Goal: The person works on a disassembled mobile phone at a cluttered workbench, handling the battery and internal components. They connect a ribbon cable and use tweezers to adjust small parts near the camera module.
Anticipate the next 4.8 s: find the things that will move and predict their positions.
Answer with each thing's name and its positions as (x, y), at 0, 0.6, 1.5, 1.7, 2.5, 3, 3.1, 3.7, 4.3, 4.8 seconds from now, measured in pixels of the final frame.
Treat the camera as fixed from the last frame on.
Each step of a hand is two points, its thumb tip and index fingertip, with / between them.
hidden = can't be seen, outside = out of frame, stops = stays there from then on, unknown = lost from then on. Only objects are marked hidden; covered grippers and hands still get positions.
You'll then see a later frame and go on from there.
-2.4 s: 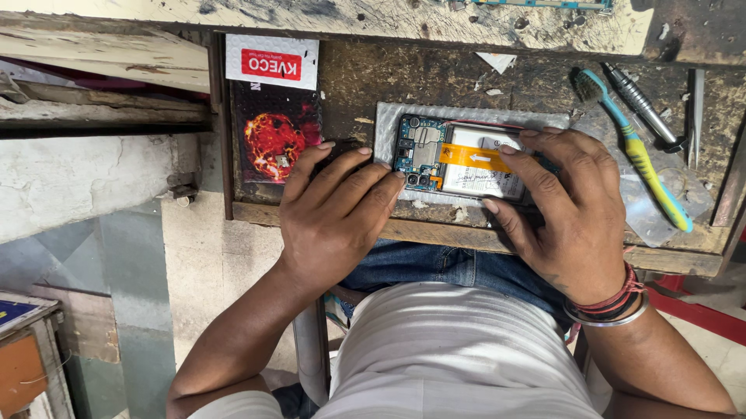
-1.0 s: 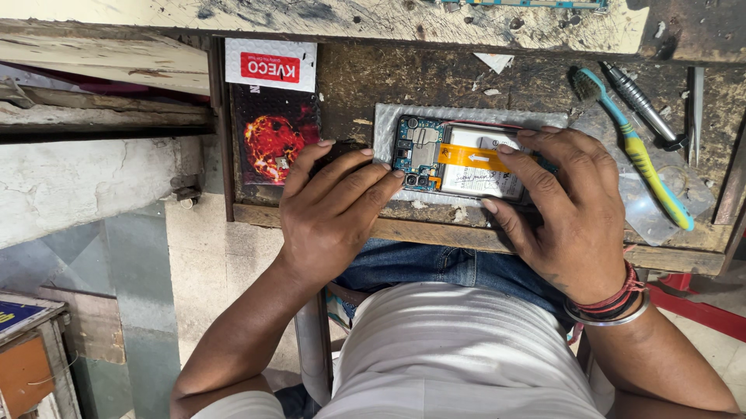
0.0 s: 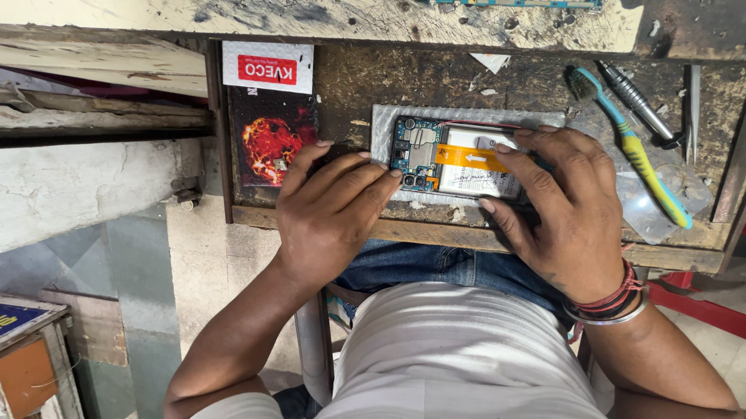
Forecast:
opened smartphone with exposed battery: (465, 161) (465, 161) (461, 170) (465, 174) (463, 248) (472, 298) (473, 303) (476, 328) (477, 329) (481, 322)
small black camera module: (409, 179) (409, 179) (403, 187) (404, 187) (422, 198) (439, 246) (441, 252) (460, 278) (463, 274) (483, 243)
left hand: (393, 188)/(396, 176) (401, 198)/(387, 161) (400, 201)/(366, 133) (400, 200)/(366, 134) (416, 227)/(430, 179) (425, 252)/(452, 234) (428, 257)/(453, 238) (450, 269)/(469, 251) (455, 265)/(470, 263) (468, 282)/(486, 269)
right hand: (482, 203)/(504, 153) (478, 207)/(512, 119) (486, 206)/(493, 131) (486, 180)/(488, 143) (494, 265)/(486, 238) (496, 320)/(491, 288) (496, 324)/(490, 290) (493, 300)/(478, 277) (485, 272)/(474, 256) (492, 241)/(485, 233)

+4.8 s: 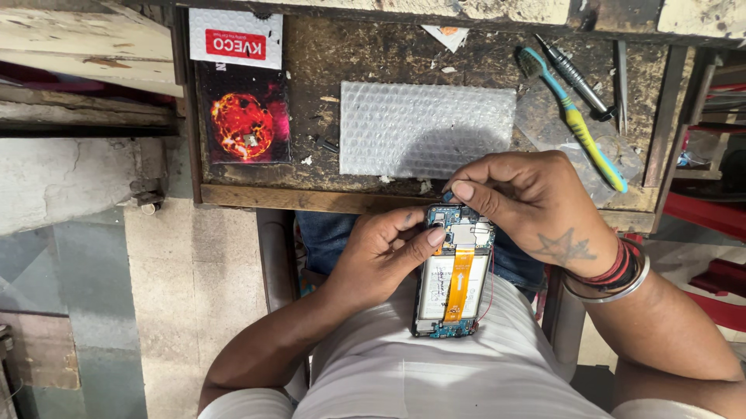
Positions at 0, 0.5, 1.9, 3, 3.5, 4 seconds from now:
small black camera module: (451, 194) (457, 189) (459, 196) (438, 212) (441, 222) hidden
left hand: (439, 236)/(455, 225) (436, 235)/(433, 216) (440, 234)/(454, 229) (438, 232)/(451, 226) (437, 225)/(446, 228) (435, 231)/(446, 230)
right hand: (460, 194)/(454, 189) (470, 184)/(460, 186) (474, 192)/(467, 190) (462, 228)/(452, 208) (462, 228)/(465, 212) (460, 261)/(452, 229)

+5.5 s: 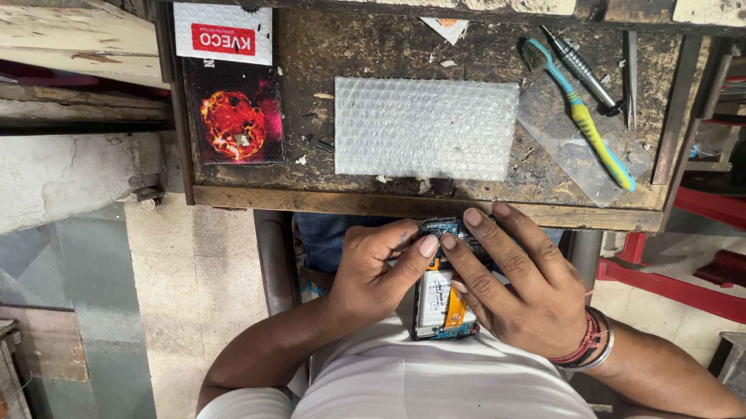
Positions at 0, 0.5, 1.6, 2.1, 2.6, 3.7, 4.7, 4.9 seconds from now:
left hand: (433, 243)/(447, 237) (440, 250)/(447, 243) (435, 242)/(444, 242) (433, 240)/(446, 233) (433, 240)/(441, 241) (435, 238)/(443, 236) (430, 230)/(435, 238) (429, 232)/(431, 242)
right hand: (455, 276)/(447, 237) (455, 273)/(454, 240) (448, 276)/(450, 240) (449, 270)/(450, 231) (452, 269)/(451, 228) (459, 269)/(447, 233) (454, 261)/(441, 222) (452, 263)/(440, 224)

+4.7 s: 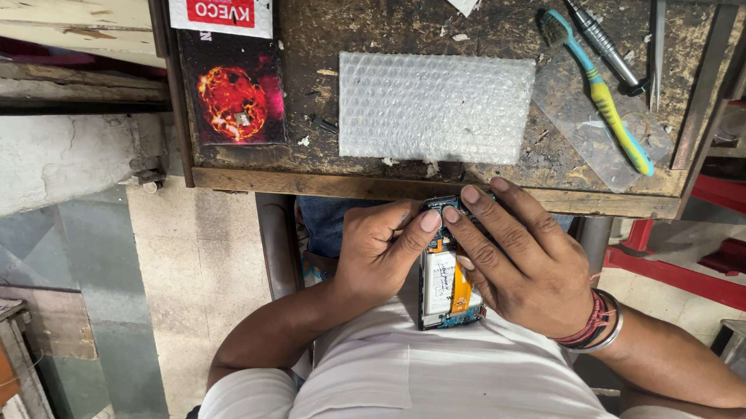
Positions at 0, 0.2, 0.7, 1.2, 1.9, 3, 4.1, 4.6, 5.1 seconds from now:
opened smartphone with exposed battery: (452, 264) (450, 267) (451, 269) (452, 269) (450, 278) (447, 279) (452, 279) (451, 272) (451, 271)
left hand: (436, 218)/(441, 226) (435, 220)/(437, 231) (435, 224)/(439, 228) (436, 226)/(442, 220) (435, 245)/(440, 239) (435, 248)/(437, 242) (438, 246)/(445, 230) (434, 236)/(437, 235) (433, 235)/(436, 233)
right hand: (461, 250)/(448, 210) (459, 252)/(447, 212) (459, 254)/(445, 213) (466, 256)/(448, 215) (467, 263)/(452, 239) (461, 260)/(449, 236) (465, 267)/(449, 233) (458, 255)/(447, 225) (461, 254)/(451, 219)

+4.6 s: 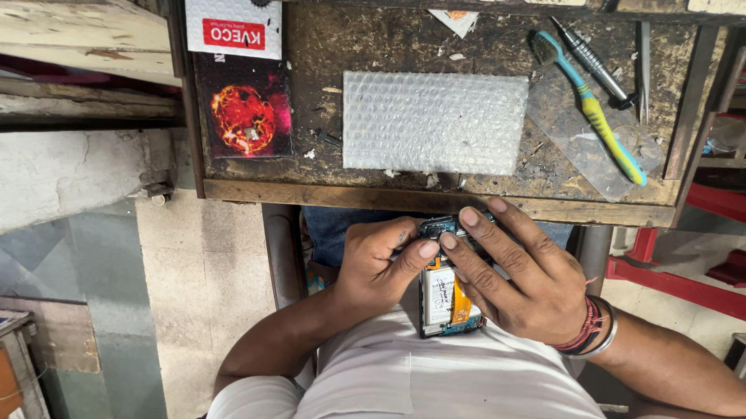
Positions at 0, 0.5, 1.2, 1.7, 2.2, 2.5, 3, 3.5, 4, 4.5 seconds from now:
left hand: (436, 243)/(438, 243) (435, 242)/(437, 241) (438, 243)/(441, 243) (443, 241)/(434, 251) (441, 243)/(447, 240) (442, 242)/(444, 243) (433, 229)/(431, 244) (441, 233)/(447, 230) (444, 236)/(438, 245) (443, 210)/(446, 219)
right hand: (459, 261)/(447, 232) (462, 261)/(451, 227) (474, 262)/(454, 228) (477, 263)/(462, 227) (463, 267)/(455, 228) (460, 270)/(456, 229) (463, 264)/(453, 225) (469, 264)/(456, 231) (483, 255)/(458, 225) (479, 239)/(457, 204)

